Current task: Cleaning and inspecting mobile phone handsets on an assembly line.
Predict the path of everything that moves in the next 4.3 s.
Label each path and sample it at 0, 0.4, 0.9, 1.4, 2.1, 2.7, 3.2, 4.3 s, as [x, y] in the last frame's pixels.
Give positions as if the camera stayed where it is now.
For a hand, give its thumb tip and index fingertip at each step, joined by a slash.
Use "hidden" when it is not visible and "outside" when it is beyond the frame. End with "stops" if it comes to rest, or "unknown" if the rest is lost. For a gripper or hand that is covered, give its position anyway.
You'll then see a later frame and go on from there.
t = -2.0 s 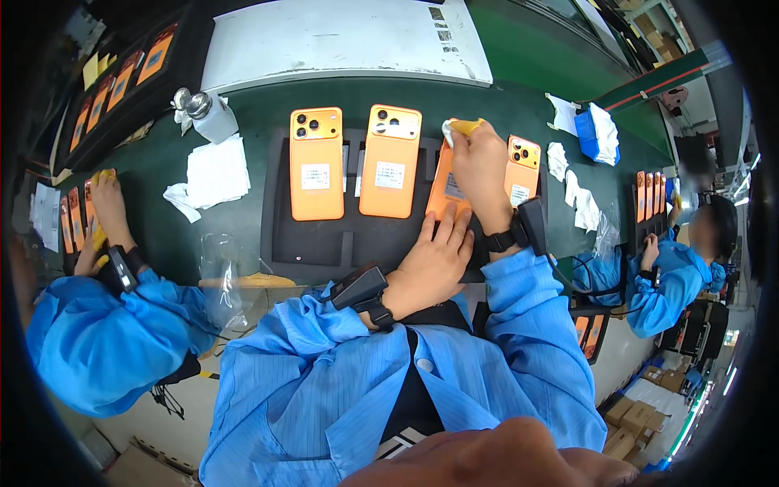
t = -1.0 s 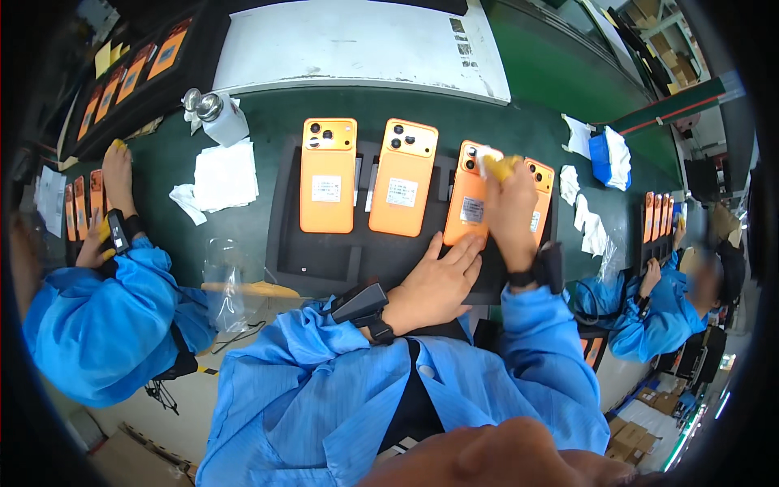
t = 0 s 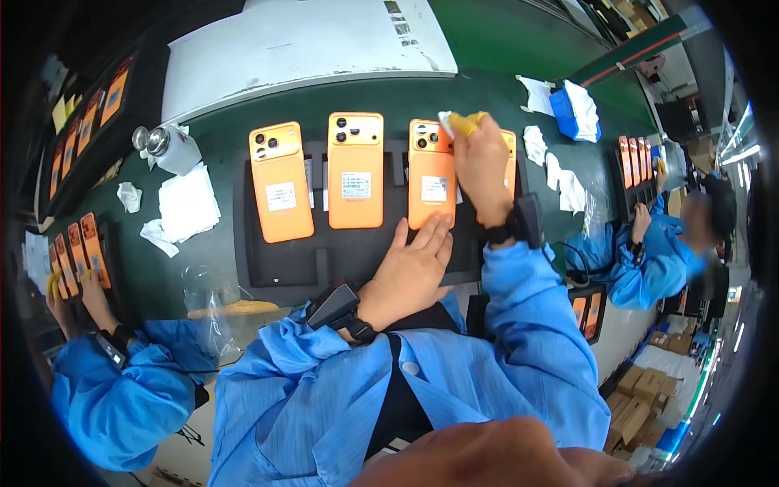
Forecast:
small white cleaning wipe: [446, 121] [461, 110] [438, 150] [456, 139] [444, 147] [460, 112] [376, 125] [348, 106]
right hand: [456, 131]/[454, 126] [469, 115]/[465, 107] [442, 155]/[449, 158] [463, 146]/[460, 140] [443, 154]/[444, 147] [465, 113]/[466, 107] [378, 125]/[379, 124] [355, 109]/[352, 103]

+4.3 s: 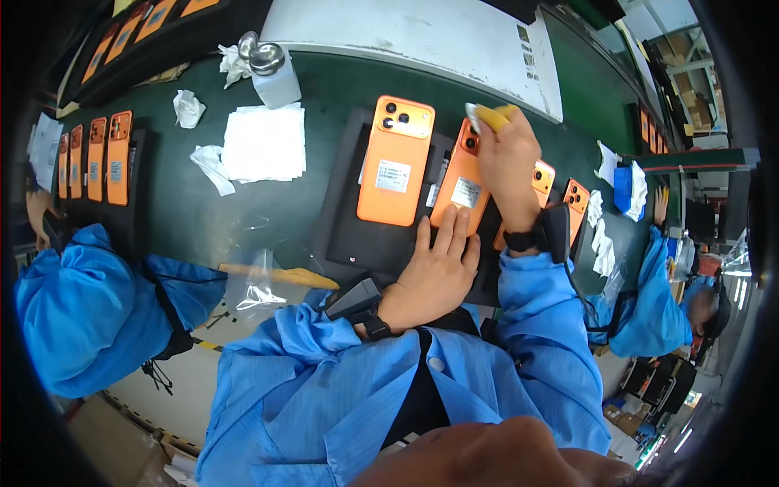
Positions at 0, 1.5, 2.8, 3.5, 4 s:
small white cleaning wipe: [472, 113] [486, 162] [477, 116] [373, 112] [395, 119]
left hand: [470, 272]/[472, 236] [471, 269]/[473, 233] [465, 258]/[469, 225] [434, 247]/[427, 208] unknown
right hand: [479, 119]/[478, 113] [484, 162]/[488, 158] [483, 115]/[486, 113] [390, 110]/[396, 110] [409, 124]/[418, 123]

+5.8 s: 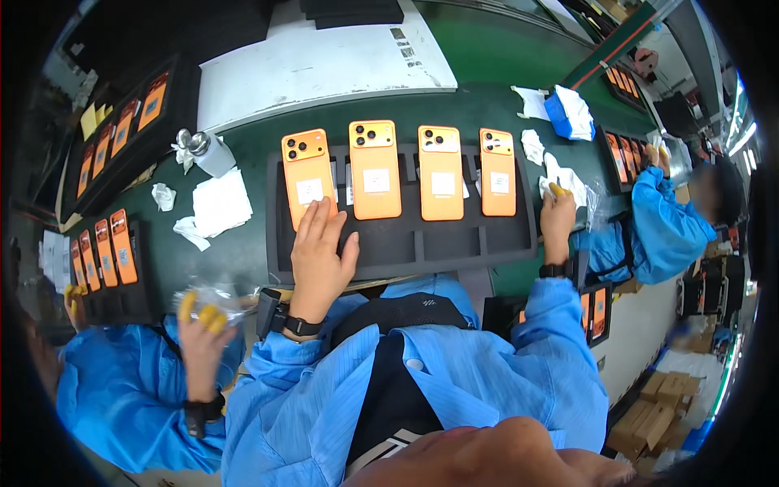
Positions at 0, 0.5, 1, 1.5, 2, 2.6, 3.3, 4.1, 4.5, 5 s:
black foam tray with four orange phones: [404, 207] [402, 205] [411, 210] [402, 219] [381, 223] [372, 217] [387, 131] [505, 45] [536, 51] [536, 51]
left hand: [348, 235]/[340, 214] [280, 209]/[254, 200] [283, 233]/[277, 228] [264, 246]/[258, 236] [245, 261]/[241, 250] [237, 261]/[232, 242] [289, 172]/[291, 174] [391, 193]/[393, 189] [398, 191]/[397, 188] [398, 180]/[395, 178]
right hand: [549, 189]/[554, 186] [522, 209]/[531, 208] [535, 209]/[539, 204] [534, 199]/[539, 193] [520, 195]/[527, 188] [503, 168]/[512, 163] [385, 219]/[378, 185] [484, 75]/[495, 55] [375, 13]/outside [390, 28]/[389, 11]

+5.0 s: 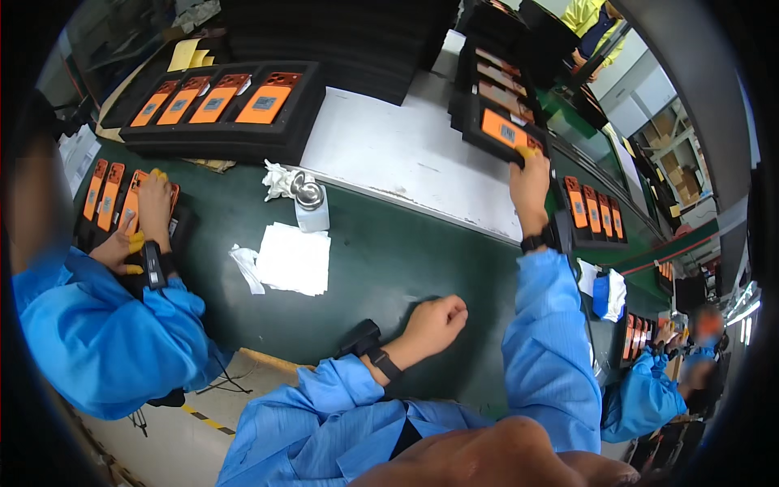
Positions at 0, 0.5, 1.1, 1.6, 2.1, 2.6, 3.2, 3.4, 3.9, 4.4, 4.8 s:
black foam tray with small number tag: [505, 102] [490, 253] [461, 282] [462, 298] [447, 331] [449, 339] stops
orange phone: [492, 62] [484, 160] [419, 236] [412, 254] [376, 311] [380, 318] stops
orange phone: [500, 79] [496, 208] [454, 272] [454, 292] [434, 333] stops
orange phone: [505, 101] [504, 263] [485, 306] [492, 323] [484, 348] [490, 354] [484, 343] [482, 341] [483, 340] [488, 347] [486, 346]
orange phone: [511, 133] [512, 327] [519, 340] [527, 347] [529, 355] [529, 354] [546, 353] [548, 359] [503, 344] [496, 349] [494, 348]
left hand: [466, 315]/[462, 310] [449, 268]/[444, 248] [435, 342]/[426, 327] [416, 338]/[418, 317] [404, 385]/[403, 365] [479, 373]/[488, 348] [486, 354]/[488, 313] [481, 355]/[476, 328] [485, 352]/[481, 329] [489, 355]/[487, 329] [480, 348]/[485, 326]
right hand: [517, 167]/[524, 150] [522, 364]/[525, 351] [550, 355]/[565, 344] [541, 357]/[553, 342] [543, 360]/[545, 346] [510, 360]/[530, 351] [541, 364]/[548, 351] [555, 364]/[557, 353] [514, 348]/[516, 337] [492, 359]/[502, 336] [487, 360]/[498, 334]

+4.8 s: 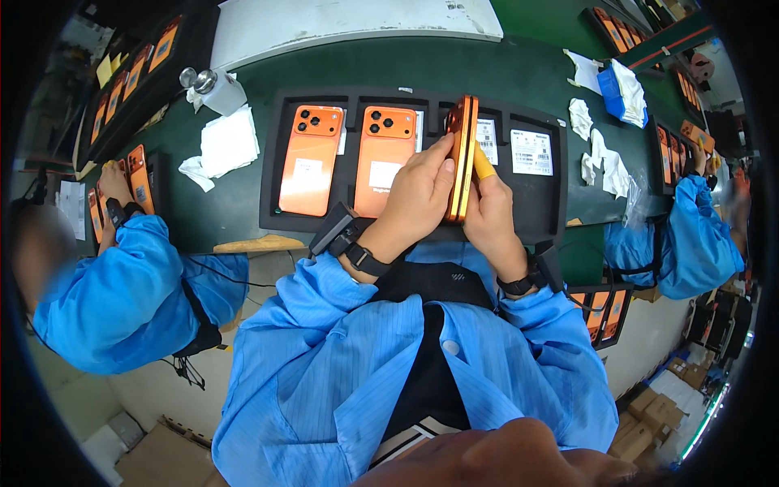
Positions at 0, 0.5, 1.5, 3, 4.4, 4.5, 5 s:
orange phone: [459, 158] [454, 160] [457, 160] [476, 162] [473, 164] [474, 164] [472, 157]
orange phone: [470, 158] [464, 160] [467, 159] [488, 164] [484, 166] [485, 166] [482, 159]
left hand: [448, 161]/[449, 135] [443, 166]/[446, 139] [440, 171]/[448, 139] [447, 194]/[455, 144] [448, 180]/[465, 143] [449, 180]/[465, 143] [453, 171]/[465, 131]
right hand: [467, 177]/[471, 142] [465, 179]/[468, 140] [468, 172]/[470, 140] [486, 197]/[494, 177] [480, 178]/[487, 146] [480, 176]/[486, 146] [483, 167]/[495, 131]

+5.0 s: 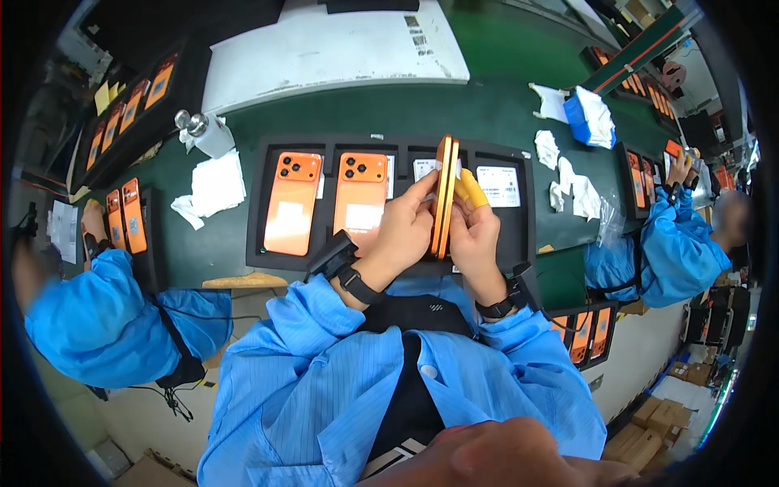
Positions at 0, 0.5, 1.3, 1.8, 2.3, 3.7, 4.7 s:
orange phone: [292, 203] [292, 203] [292, 203] [292, 203] [292, 203] [289, 203] [278, 166]
orange phone: [360, 201] [360, 201] [360, 201] [360, 201] [360, 201] [355, 202] [408, 187]
orange phone: [441, 196] [456, 188] [457, 199] [455, 207] [446, 148] [398, 190] [398, 190]
orange phone: [450, 197] [468, 187] [470, 199] [476, 201] [532, 166] [500, 177] [500, 177]
left hand: [424, 210]/[434, 171] [425, 217]/[441, 173] [452, 236]/[454, 159] [453, 239]/[463, 166] [435, 164]/[466, 139] [328, 205]/[308, 172] [316, 182]/[313, 178]
right hand: [452, 205]/[462, 170] [466, 223]/[482, 182] [476, 223]/[490, 184] [473, 225]/[486, 181] [569, 194]/[576, 168] [354, 214]/[365, 178] [427, 181]/[436, 186]

